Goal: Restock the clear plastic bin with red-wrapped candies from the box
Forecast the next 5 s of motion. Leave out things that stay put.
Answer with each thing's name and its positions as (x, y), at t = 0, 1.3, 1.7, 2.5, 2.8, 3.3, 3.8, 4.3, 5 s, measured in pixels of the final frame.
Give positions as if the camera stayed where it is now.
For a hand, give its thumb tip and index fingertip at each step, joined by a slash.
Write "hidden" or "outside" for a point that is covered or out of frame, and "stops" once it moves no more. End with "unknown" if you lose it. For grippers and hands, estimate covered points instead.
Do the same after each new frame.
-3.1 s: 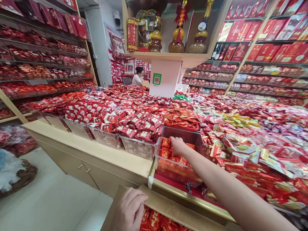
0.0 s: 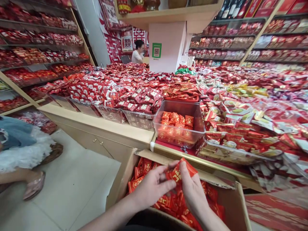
red-wrapped candy with gold lettering: (181, 172) (170, 162) (168, 168) (160, 150) (159, 149) (158, 150) (157, 150) hidden hidden
red-wrapped candy with gold lettering: hidden hidden hidden hidden hidden hidden (156, 132) (146, 140) (144, 141)
left hand: (174, 183)/(175, 168) (169, 164)/(172, 157) (165, 170)/(169, 163) (157, 151)/(160, 148) (157, 151)/(160, 147) (155, 152)/(157, 148) (148, 135)/(156, 134) (149, 138)/(146, 133) (146, 140)/(145, 135)
right hand: (181, 164)/(170, 166) (177, 153)/(171, 159) (170, 166)/(167, 169) (180, 146)/(176, 145) (181, 119)/(179, 120) (181, 127)/(180, 127) (163, 123)/(162, 124) (177, 117)/(175, 116) (172, 120)/(172, 120)

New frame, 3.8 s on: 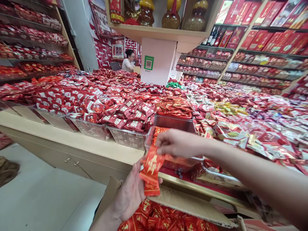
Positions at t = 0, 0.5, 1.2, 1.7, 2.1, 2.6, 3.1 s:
red-wrapped candy with gold lettering: (152, 164) (137, 168) (135, 169) (139, 167) (148, 162) stops
left hand: (141, 166)/(150, 160) (141, 167)/(137, 157) (137, 169)/(136, 159) (145, 167)/(144, 158) (152, 165)/(152, 160) stops
right hand: (160, 150)/(160, 152) (172, 135)/(169, 133) (167, 137)/(166, 137) (170, 128)/(168, 129) (168, 147)/(166, 136) (169, 136)/(168, 133) (168, 146)/(168, 146)

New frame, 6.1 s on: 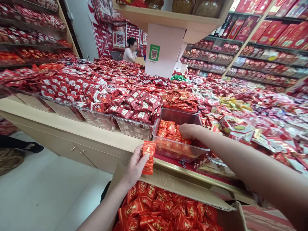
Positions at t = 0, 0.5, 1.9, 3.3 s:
left hand: (148, 154)/(148, 146) (150, 158)/(149, 147) (149, 157)/(145, 144) (150, 157)/(151, 153)
right hand: (184, 139)/(182, 138) (161, 150)/(159, 144) (185, 135)/(183, 136) (183, 135)/(180, 134)

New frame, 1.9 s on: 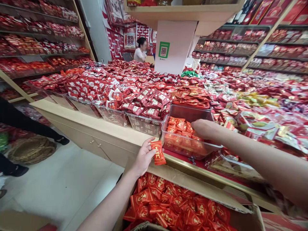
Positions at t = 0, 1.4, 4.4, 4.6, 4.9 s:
red-wrapped candy with gold lettering: hidden hidden (169, 192) (168, 179) (169, 180)
left hand: (158, 150)/(155, 138) (159, 150)/(159, 146) (159, 178)/(162, 179) (159, 163)/(166, 167) (174, 171)/(168, 157)

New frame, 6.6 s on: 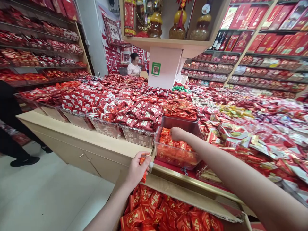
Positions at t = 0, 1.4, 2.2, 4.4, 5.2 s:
red-wrapped candy with gold lettering: (143, 168) (171, 129) (165, 135) hidden hidden
left hand: (150, 157)/(149, 154) (152, 167)/(153, 165) (151, 177)/(156, 176) (144, 193)/(146, 195) (166, 180)/(166, 184)
right hand: (175, 139)/(173, 139) (173, 131)/(175, 134) (166, 142)/(167, 145) unknown

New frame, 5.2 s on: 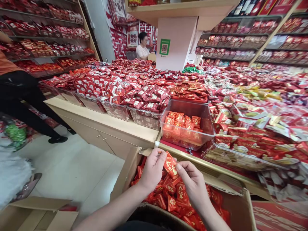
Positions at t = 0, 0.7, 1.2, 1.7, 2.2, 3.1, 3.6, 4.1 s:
red-wrapped candy with gold lettering: (171, 166) (169, 167) (168, 162) (174, 128) hidden hidden hidden hidden
left hand: (167, 152)/(167, 156) (173, 164)/(169, 161) (172, 165)/(170, 161) (154, 141)/(156, 138) (151, 144)/(154, 145) stops
right hand: (177, 167)/(175, 169) (175, 170)/(175, 171) (175, 168)/(176, 171) (177, 129)/(179, 132) unknown

